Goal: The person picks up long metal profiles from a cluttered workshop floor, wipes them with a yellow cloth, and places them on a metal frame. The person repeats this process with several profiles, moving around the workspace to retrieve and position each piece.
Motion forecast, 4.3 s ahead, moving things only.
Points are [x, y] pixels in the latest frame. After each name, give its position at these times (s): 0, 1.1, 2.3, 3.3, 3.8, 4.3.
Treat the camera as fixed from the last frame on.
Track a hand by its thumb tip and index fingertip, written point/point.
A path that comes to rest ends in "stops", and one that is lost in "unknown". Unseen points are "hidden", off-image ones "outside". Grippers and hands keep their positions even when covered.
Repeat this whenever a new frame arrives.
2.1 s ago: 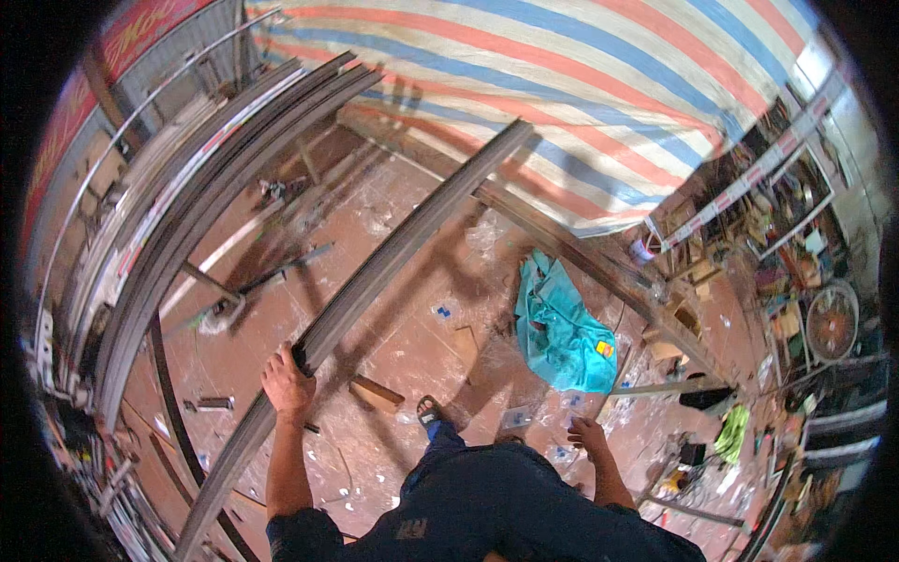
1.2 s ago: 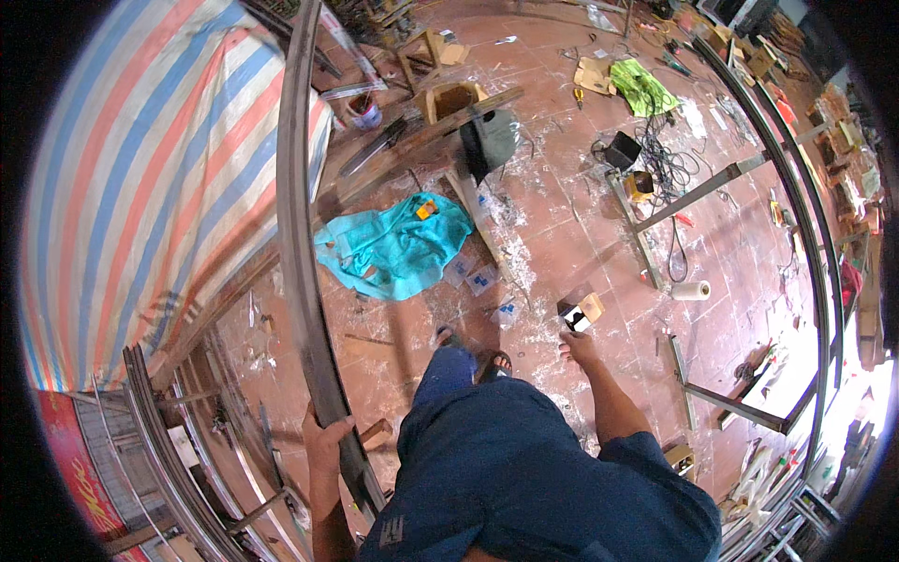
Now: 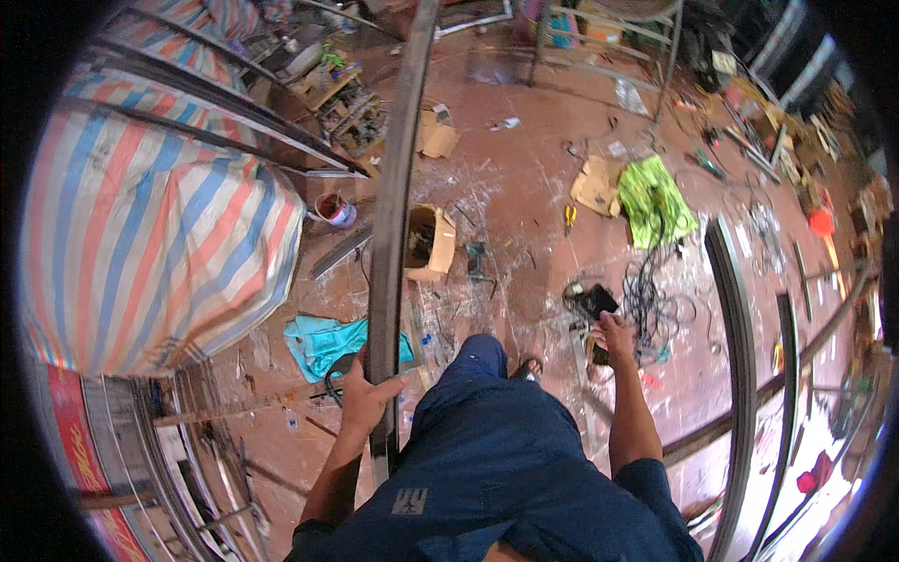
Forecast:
long dark metal profile: [384, 316] [304, 36] [684, 37] [544, 73] [536, 78] [533, 92]
left hand: [403, 377]/[377, 347] [380, 50]/[352, 58] outside/[707, 2] [688, 86]/[681, 96] [672, 94]/[660, 107] [683, 126]/[672, 133]
right hand: [605, 313]/[600, 318] [554, 140]/[556, 150] [429, 133]/[443, 151] [442, 82]/[433, 82] [434, 86]/[423, 84] [427, 92]/[421, 93]

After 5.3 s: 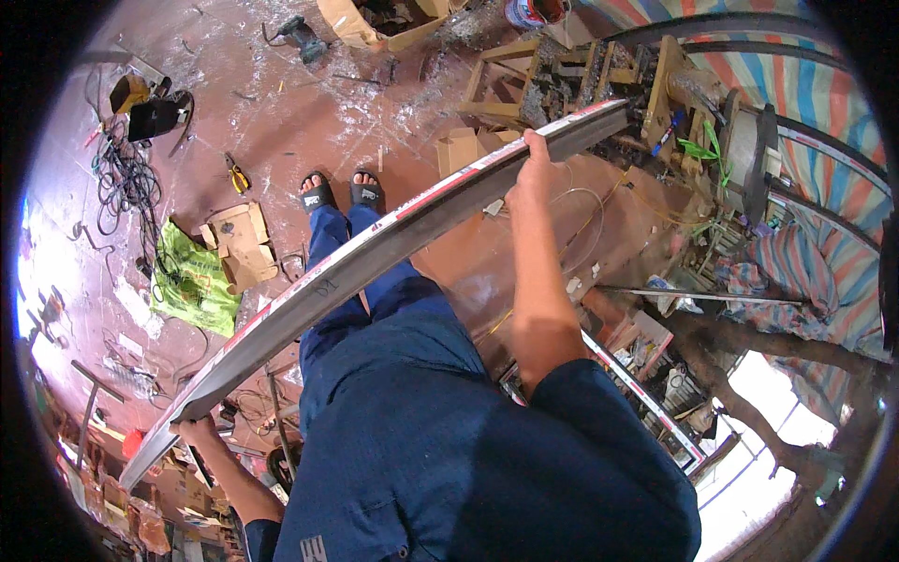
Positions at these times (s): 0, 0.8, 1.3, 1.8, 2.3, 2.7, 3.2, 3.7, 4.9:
long dark metal profile: [351, 267] [352, 262] [351, 260] [353, 250] [353, 252] [347, 254] [259, 309] [263, 306] [256, 310]
left hand: [165, 409]/[171, 397] [174, 395]/[179, 385] [171, 393]/[172, 391] [168, 384]/[172, 374] [173, 385]/[177, 371] [174, 383]/[179, 374] [178, 381]/[190, 361] [176, 383]/[186, 359] [182, 374]/[192, 349]
right hand: [525, 135]/[540, 137] [539, 123]/[545, 129] [534, 129]/[545, 135] [548, 115]/[552, 123] [548, 117]/[553, 123] [548, 117]/[558, 126] [549, 120]/[547, 148] [549, 112]/[557, 145] [550, 114]/[543, 138]

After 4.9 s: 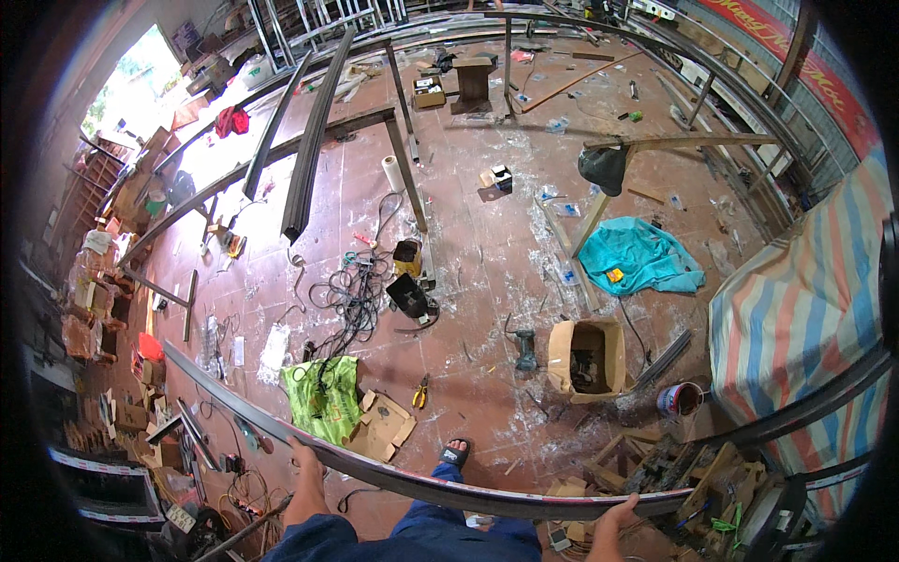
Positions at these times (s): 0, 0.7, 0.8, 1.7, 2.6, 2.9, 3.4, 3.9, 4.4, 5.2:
long dark metal profile: [386, 478] [374, 452] [347, 463] [159, 372] [413, 153] [425, 118] [370, 115] [356, 108] [355, 113] [352, 130]
left hand: [286, 434]/[305, 435] [285, 414]/[304, 414] [253, 431]/[270, 430] [170, 459]/[155, 419] [342, 368]/[299, 330] [331, 431]/[308, 418] [368, 288]/[344, 308] [364, 182]/[340, 181] [369, 230]/[345, 230] [336, 234]/[355, 237]
right hand: [638, 492]/[627, 507] [635, 490]/[632, 513] [605, 478]/[606, 498] [474, 438]/[478, 440] [307, 257]/[315, 240] [377, 155]/[370, 164] [354, 157]/[353, 167] [413, 201]/[417, 214] [533, 240]/[536, 250] [518, 247]/[519, 256]

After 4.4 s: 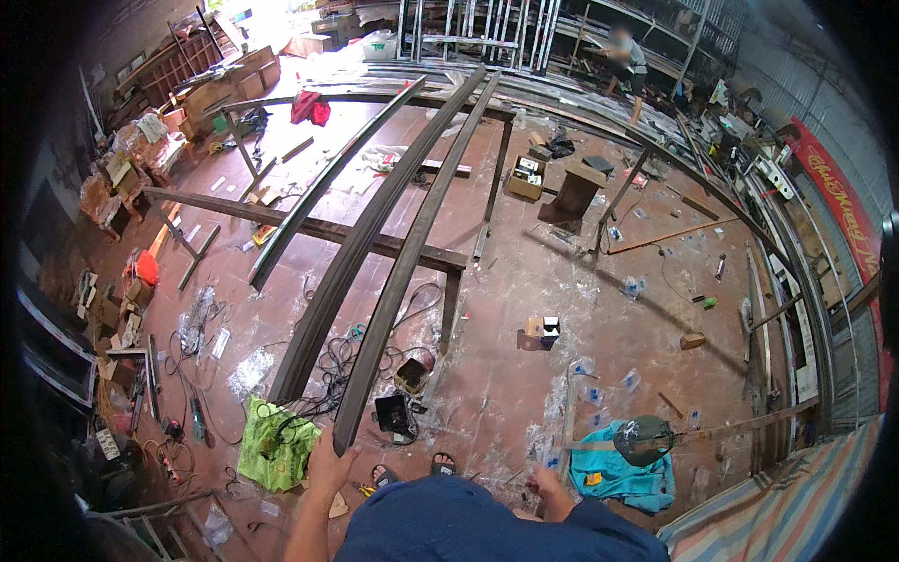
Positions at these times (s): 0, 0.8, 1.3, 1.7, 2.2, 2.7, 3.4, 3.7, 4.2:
long dark metal profile: [419, 232] [406, 251] [404, 283] [404, 283] [404, 283] [404, 283] [395, 278] [391, 276] [369, 287]
left hand: [359, 451]/[336, 426] [325, 427]/[345, 431] [321, 469]/[333, 475] [326, 522]/[325, 522] [315, 505]/[321, 508] [319, 503]/[324, 505] [351, 439]/[324, 407] [358, 426]/[334, 384] [324, 414]/[332, 420]
right hand: [530, 462]/[526, 470] [512, 464]/[508, 468] [486, 462]/[487, 464] [484, 475]/[487, 475] [478, 491]/[479, 494] [481, 514]/[483, 516] [504, 478]/[502, 484] [525, 459]/[524, 465] [527, 450]/[525, 457]

